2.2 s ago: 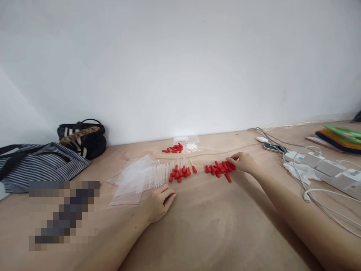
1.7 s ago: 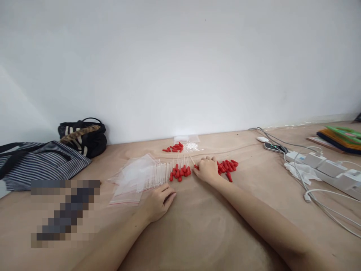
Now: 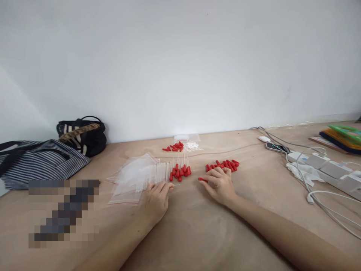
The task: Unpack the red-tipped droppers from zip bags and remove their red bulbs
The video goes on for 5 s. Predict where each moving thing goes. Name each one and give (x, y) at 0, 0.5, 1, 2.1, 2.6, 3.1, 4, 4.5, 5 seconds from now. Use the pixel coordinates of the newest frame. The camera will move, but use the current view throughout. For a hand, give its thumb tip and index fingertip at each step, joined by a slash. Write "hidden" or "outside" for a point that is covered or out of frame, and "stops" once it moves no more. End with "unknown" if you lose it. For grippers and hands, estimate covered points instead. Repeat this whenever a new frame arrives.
red-bulb dropper: (202, 179) (203, 164) hidden hidden hidden hidden hidden hidden hidden
clear dropper tube: (171, 187) (156, 170) (156, 172) hidden hidden hidden hidden hidden hidden
red-bulb dropper: hidden hidden (190, 168) (196, 190) (194, 196) (203, 177) hidden hidden hidden
clear dropper tube: hidden hidden hidden hidden (187, 195) (177, 185) (147, 175) hidden hidden
left hand: (169, 188)/(172, 189) (155, 171)/(157, 170) (155, 170)/(155, 167) (186, 193)/(187, 193) (184, 192)/(183, 197) (174, 186)/(178, 187) (146, 174)/(145, 175) (166, 176)/(166, 177) (172, 183)/(173, 186)
right hand: (204, 179)/(202, 179) (202, 164)/(203, 165) (190, 169)/(189, 170) (196, 194)/(193, 190) (195, 195)/(196, 197) (202, 176)/(201, 177) (192, 173)/(195, 172) stops

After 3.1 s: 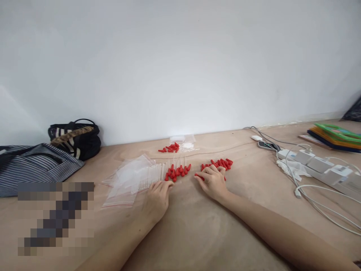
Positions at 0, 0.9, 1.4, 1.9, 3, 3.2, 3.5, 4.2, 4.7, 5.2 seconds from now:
clear dropper tube: (172, 185) (142, 177) hidden hidden hidden hidden hidden hidden hidden hidden
red-bulb dropper: hidden hidden hidden (186, 169) (189, 192) (187, 193) (188, 195) (192, 167) hidden hidden
clear dropper tube: hidden hidden hidden hidden hidden hidden (182, 194) (142, 175) (147, 175) hidden
left hand: (169, 186)/(173, 187) (142, 176)/(141, 177) (162, 177)/(161, 178) (168, 184)/(169, 186) (180, 190)/(181, 193) (179, 190)/(179, 195) (174, 190)/(175, 195) (142, 173)/(144, 176) (150, 172)/(150, 170) (167, 182)/(168, 184)
right hand: (197, 176)/(196, 176) (188, 173)/(190, 172) (188, 170)/(189, 173) (186, 171)/(188, 173) (192, 196)/(190, 192) (187, 195)/(187, 194) (191, 194)/(192, 197) (192, 167)/(193, 168) (182, 174)/(187, 174) (193, 174)/(198, 181)

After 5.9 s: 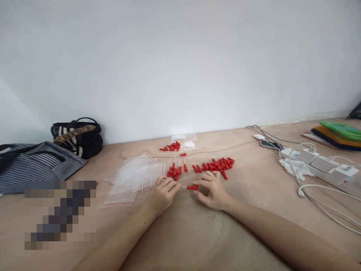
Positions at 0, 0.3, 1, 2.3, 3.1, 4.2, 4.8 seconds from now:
red-bulb dropper: (191, 187) (191, 190) (207, 165) hidden hidden hidden hidden
red-bulb dropper: (182, 155) (182, 155) (182, 155) (187, 153) (186, 168) (196, 183) (190, 191)
left hand: (179, 187)/(182, 188) (184, 189)/(184, 191) (158, 174)/(160, 173) (176, 179)/(176, 178) (183, 172)/(182, 170) (181, 189)/(183, 190) (182, 190)/(180, 194)
right hand: (193, 193)/(191, 188) (189, 191)/(190, 191) (206, 166)/(207, 166) (191, 154)/(189, 155) (208, 170)/(202, 168) (188, 187)/(187, 186) (188, 189)/(192, 190)

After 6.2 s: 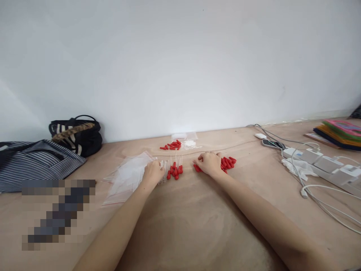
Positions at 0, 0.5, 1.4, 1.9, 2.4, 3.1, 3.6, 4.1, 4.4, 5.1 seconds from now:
red-bulb dropper: hidden (179, 171) (191, 191) (194, 190) (193, 192) (209, 168) (217, 157) (211, 159) (205, 155) hidden
clear dropper tube: hidden hidden hidden hidden (186, 192) (148, 170) (150, 171) hidden hidden hidden
left hand: (160, 168)/(161, 168) (162, 181)/(162, 178) (181, 181)/(180, 177) (185, 189)/(185, 192) (183, 191)/(184, 196) (149, 169)/(149, 172) (152, 169)/(150, 170) (167, 181)/(167, 184) stops
right hand: (195, 159)/(199, 162) (182, 173)/(180, 171) (198, 197)/(191, 196) (193, 195)/(193, 189) (194, 193)/(193, 192) (208, 166)/(208, 167) (213, 156)/(213, 161) (209, 154)/(213, 161) (202, 154)/(204, 159) (188, 166)/(191, 169)

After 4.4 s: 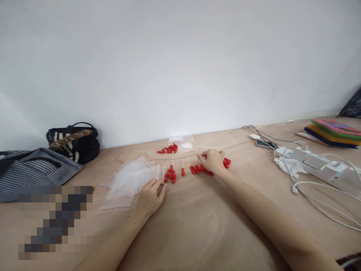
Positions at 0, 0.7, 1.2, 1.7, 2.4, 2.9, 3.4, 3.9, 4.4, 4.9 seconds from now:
red-bulb dropper: (183, 171) (183, 168) (187, 191) (188, 193) (207, 174) (198, 162) hidden hidden hidden hidden
clear dropper tube: hidden hidden hidden (181, 193) (146, 172) (150, 177) hidden hidden hidden hidden
red-bulb dropper: hidden hidden hidden hidden hidden hidden (173, 173) (177, 188) (181, 191) (182, 195)
left hand: (165, 184)/(164, 188) (165, 184)/(166, 186) (177, 190)/(181, 189) (172, 192)/(173, 196) (143, 174)/(145, 173) (154, 177)/(153, 176) (177, 174)/(171, 177) (173, 189)/(172, 190) (181, 193)/(181, 193) (179, 196)/(180, 202)
right hand: (198, 156)/(201, 161) (185, 169)/(188, 172) (189, 189)/(190, 189) (195, 190)/(194, 192) (208, 173)/(207, 174) (199, 163)/(199, 166) (201, 172)/(203, 174) (196, 182)/(192, 176) (190, 190)/(189, 190) (190, 194)/(191, 196)

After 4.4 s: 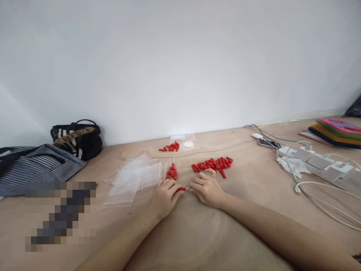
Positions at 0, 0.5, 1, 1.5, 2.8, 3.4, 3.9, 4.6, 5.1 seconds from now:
red-bulb dropper: (183, 189) (183, 193) (179, 180) (188, 168) hidden hidden hidden hidden hidden
clear dropper tube: hidden (189, 193) (205, 173) (202, 175) (129, 166) (146, 161) hidden hidden hidden
red-bulb dropper: hidden hidden hidden hidden (176, 174) (189, 169) (193, 177) (191, 190) (199, 181)
left hand: (182, 190)/(182, 190) (181, 193)/(181, 199) (179, 182)/(182, 180) (192, 179)/(193, 173) (133, 166)/(133, 166) (151, 164)/(144, 158) (170, 180)/(172, 173) (180, 187)/(180, 191) (171, 185)/(174, 188)
right hand: (191, 187)/(190, 188) (192, 191)/(192, 194) (212, 177)/(207, 177) (209, 178)/(204, 177) (177, 179)/(179, 175) (184, 173)/(186, 175) (198, 178)/(194, 173) (192, 190)/(194, 190) (200, 183)/(199, 186)

